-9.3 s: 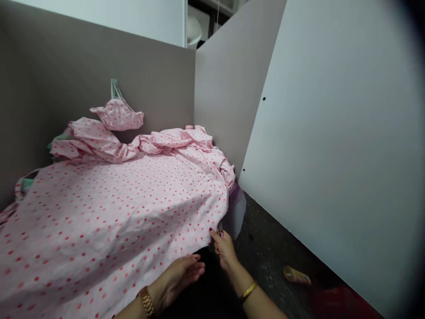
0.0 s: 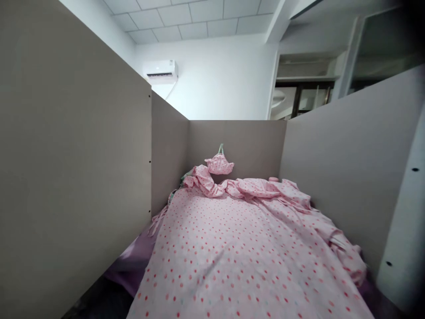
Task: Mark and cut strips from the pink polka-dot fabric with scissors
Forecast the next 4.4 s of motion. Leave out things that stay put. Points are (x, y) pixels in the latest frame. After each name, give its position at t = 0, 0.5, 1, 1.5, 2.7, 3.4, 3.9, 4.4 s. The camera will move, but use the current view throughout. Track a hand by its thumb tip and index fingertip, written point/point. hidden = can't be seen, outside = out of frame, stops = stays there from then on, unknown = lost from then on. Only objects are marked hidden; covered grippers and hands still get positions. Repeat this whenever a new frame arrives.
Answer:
pink polka-dot fabric: hidden (235, 232) (220, 223) (213, 217) (226, 221) (218, 242) (224, 245) (226, 245)
small scissors: hidden (300, 257) (247, 216) (239, 206) (288, 229) outside outside outside

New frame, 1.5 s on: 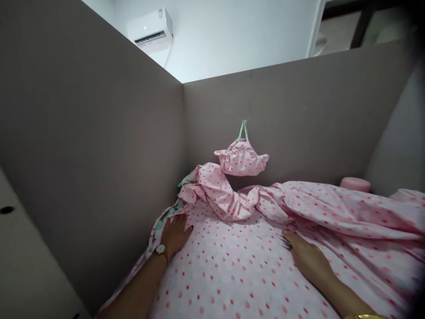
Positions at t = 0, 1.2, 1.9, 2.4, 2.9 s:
pink polka-dot fabric: (236, 266) outside outside outside outside
small scissors: (286, 242) outside hidden hidden hidden
left hand: (192, 227)/(188, 216) (223, 297)/(219, 267) unknown
right hand: (293, 248)/(281, 234) outside unknown

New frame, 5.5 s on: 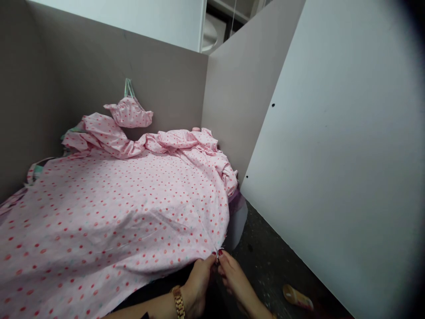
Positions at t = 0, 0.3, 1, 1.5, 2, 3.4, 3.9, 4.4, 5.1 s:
small scissors: (218, 258) (218, 258) (218, 257) (218, 255) (218, 251) (216, 246) (222, 244) (219, 244) (215, 244)
right hand: (216, 250)/(216, 263) (216, 250)/(216, 263) (217, 249)/(216, 263) (213, 245)/(215, 258) (214, 241)/(215, 255) (217, 238)/(215, 252) (211, 244)/(215, 251) unknown

